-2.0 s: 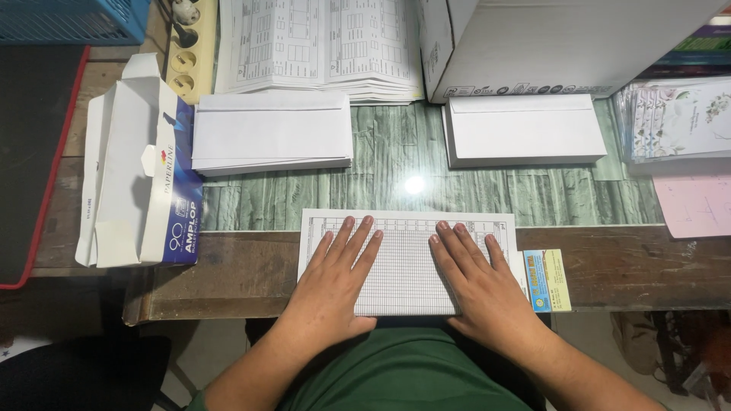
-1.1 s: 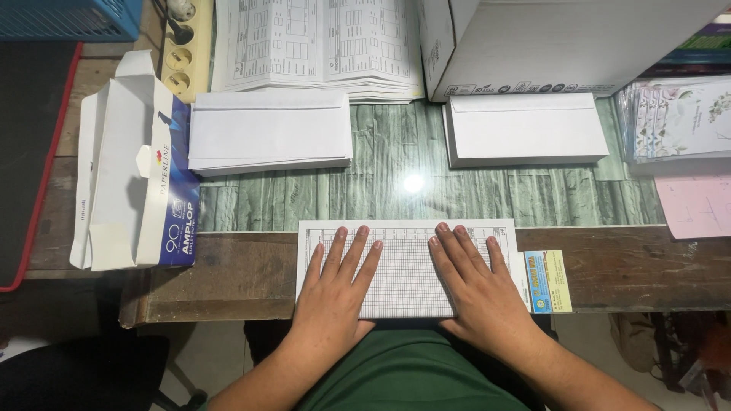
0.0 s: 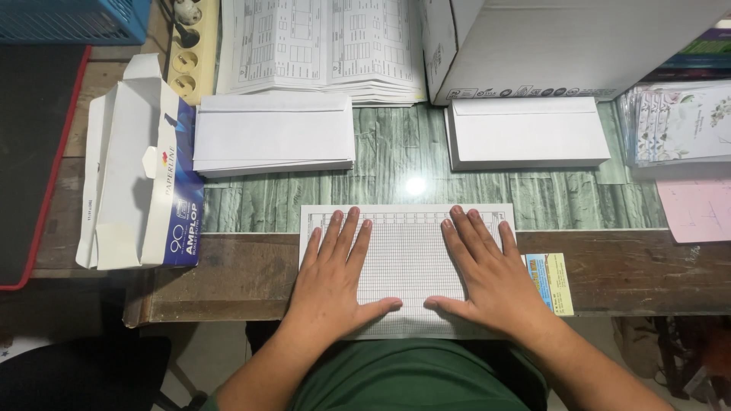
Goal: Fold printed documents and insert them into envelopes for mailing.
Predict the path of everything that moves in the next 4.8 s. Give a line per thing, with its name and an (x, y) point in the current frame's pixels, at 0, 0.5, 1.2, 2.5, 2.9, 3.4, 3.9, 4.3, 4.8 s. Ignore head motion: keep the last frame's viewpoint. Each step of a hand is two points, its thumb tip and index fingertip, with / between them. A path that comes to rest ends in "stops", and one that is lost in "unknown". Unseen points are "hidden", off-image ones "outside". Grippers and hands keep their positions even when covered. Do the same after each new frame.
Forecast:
printed grid form sheet: (408, 272) (420, 244) (417, 262) outside (300, 34) (310, 25) (321, 30) stops
left hand: (401, 303)/(369, 219) (411, 329)/(402, 242) (337, 341)/(362, 280) (163, 40)/outside (233, 74)/(144, 11) (254, 85)/(213, 45) (284, 95)/(246, 70) (325, 144)/(287, 82) (311, 171)/(291, 83)
right hand: (427, 304)/(444, 222) (426, 321)/(430, 247) (498, 329)/(470, 272) (463, 32)/outside (406, 66)/(388, 49) (421, 65)/(397, 42) (417, 80)/(389, 42) (408, 90)/(385, 59) (362, 129)/(356, 122)

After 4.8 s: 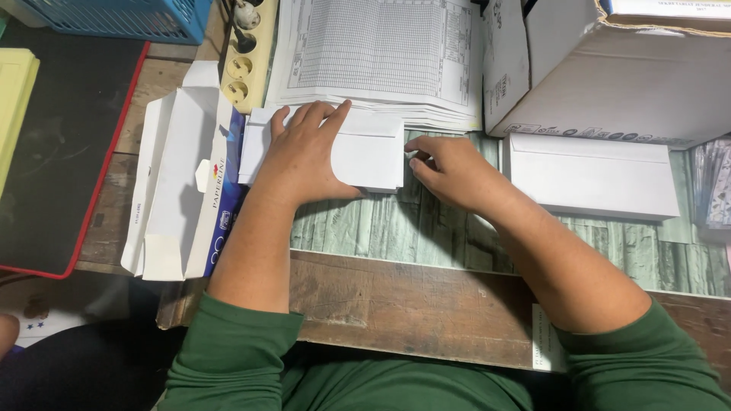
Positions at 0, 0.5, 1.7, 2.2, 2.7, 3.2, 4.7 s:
bundle of white envelopes: (327, 147) (327, 148) (393, 142) (497, 109) (482, 200) (458, 216) (456, 220)
left hand: (357, 197)/(348, 104) (358, 195)/(343, 112) (443, 180)/(368, 93) (381, 139)/(313, 71) (389, 196)/(379, 170) (380, 225)/(377, 201) (381, 221)/(374, 212)
right hand: (415, 158)/(408, 148) (417, 158)/(407, 144) (429, 167)/(414, 153) (561, 138)/(578, 121) (535, 226)/(563, 192) (539, 238)/(547, 211) (509, 241)/(526, 223)

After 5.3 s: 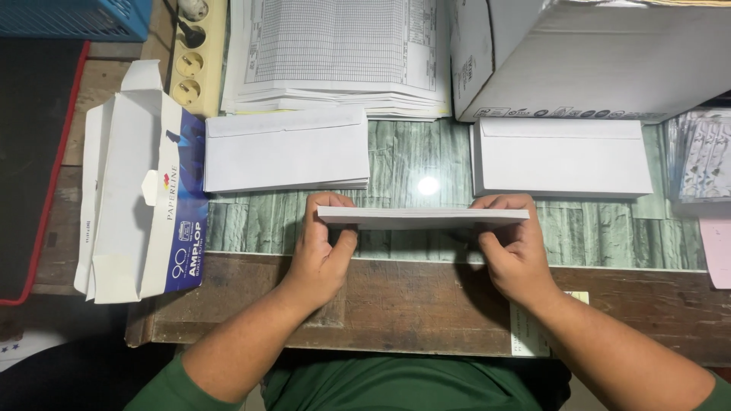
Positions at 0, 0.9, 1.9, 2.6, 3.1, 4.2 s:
bundle of white envelopes: (423, 217) (419, 216) (415, 216) (427, 221) (452, 233) (432, 254)
small batch of white envelopes: (287, 148) (287, 148) (287, 148) (287, 148) (287, 148) (299, 140)
left hand: (347, 227)/(343, 213) (345, 223)/(345, 198) (389, 233)/(324, 181) (349, 226)/(340, 196) (299, 205)/(300, 154) (310, 201)/(294, 100)
right hand: (485, 232)/(497, 214) (491, 225)/(489, 199) (485, 229)/(484, 214) (504, 230)/(491, 193) (523, 227)/(512, 205) (505, 240)/(486, 221)

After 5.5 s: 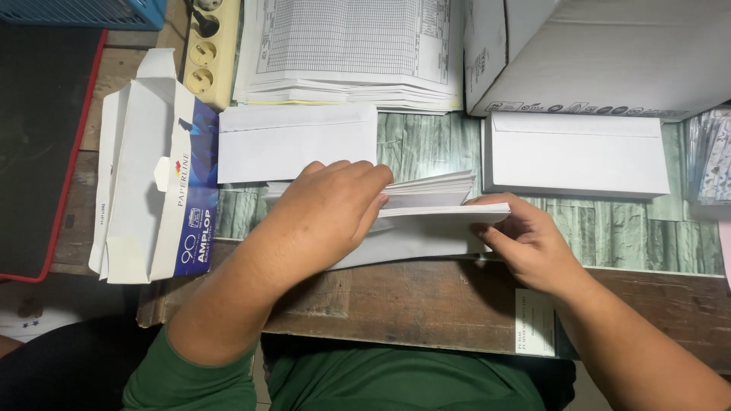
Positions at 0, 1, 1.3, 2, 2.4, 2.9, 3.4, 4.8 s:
left hand: (378, 194)/(389, 186) (397, 238)/(408, 208) (385, 242)/(403, 213) (350, 250)/(307, 200) (334, 241)/(322, 217) (338, 254)/(331, 211) (340, 244)/(331, 217) (350, 250)/(324, 215)
right hand: (473, 234)/(465, 210) (479, 237)/(496, 213) (467, 239)/(472, 212) (476, 235)/(493, 205) (478, 233)/(483, 213) (477, 247)/(473, 211) (466, 240)/(468, 204) (457, 230)/(484, 199)

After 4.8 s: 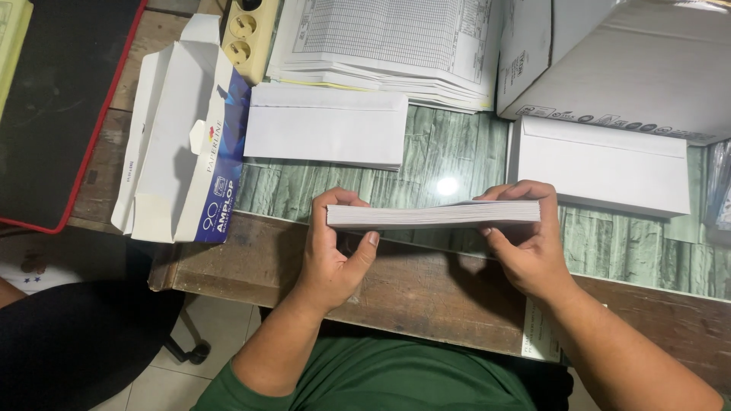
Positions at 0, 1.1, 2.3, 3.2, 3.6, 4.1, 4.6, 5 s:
bundle of white envelopes: (433, 215) (432, 219) (437, 224) (440, 236) (462, 238) (448, 255) (451, 248) (452, 236)
small batch of white envelopes: (326, 126) (326, 126) (326, 126) (326, 126) (326, 126) (328, 125) (328, 126) (332, 152)
left hand: (376, 233)/(353, 196) (363, 231)/(351, 208) (392, 236)/(341, 181) (367, 244)/(372, 210) (358, 193)/(363, 120) (340, 175)/(351, 90) (346, 179)/(345, 91) (345, 144)/(346, 127)
right hand: (482, 226)/(512, 197) (476, 246)/(491, 216) (484, 251)/(493, 232) (499, 245)/(488, 216) (523, 240)/(511, 209) (509, 251)/(495, 222) (512, 246)/(501, 216) (514, 239)/(509, 209)

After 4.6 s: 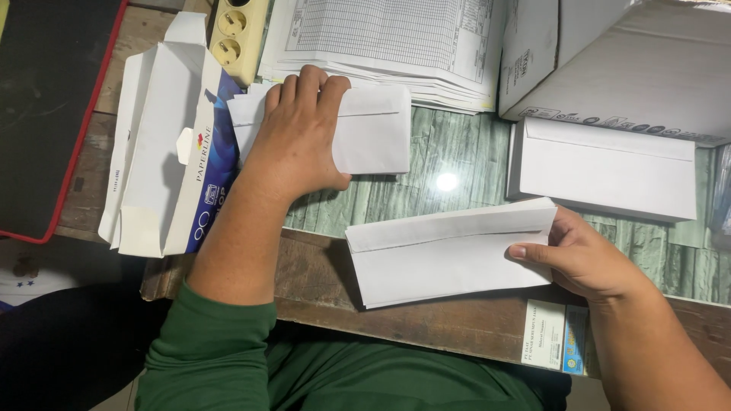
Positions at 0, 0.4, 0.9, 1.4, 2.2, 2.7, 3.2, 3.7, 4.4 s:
bundle of white envelopes: (451, 253) (452, 241) (446, 235) (440, 217) (431, 216) (437, 217) (439, 221) stops
small batch of white envelopes: (323, 129) (328, 158) (396, 189) hidden hidden hidden hidden hidden hidden
left hand: (343, 184)/(341, 94) (341, 150)/(342, 132) (400, 195)/(413, 181) (422, 202)/(425, 200) (398, 232)/(418, 211) (352, 245)/(332, 188) (375, 250)/(337, 186) (366, 236)/(361, 214) (364, 244)/(358, 197)
right hand: (514, 252)/(502, 220) (516, 245)/(511, 214) (504, 245)/(500, 222) (500, 231)/(504, 217) (493, 232)/(514, 210) (499, 233)/(507, 202) (501, 240)/(528, 207) (506, 237)/(524, 211) (494, 246)/(516, 213)

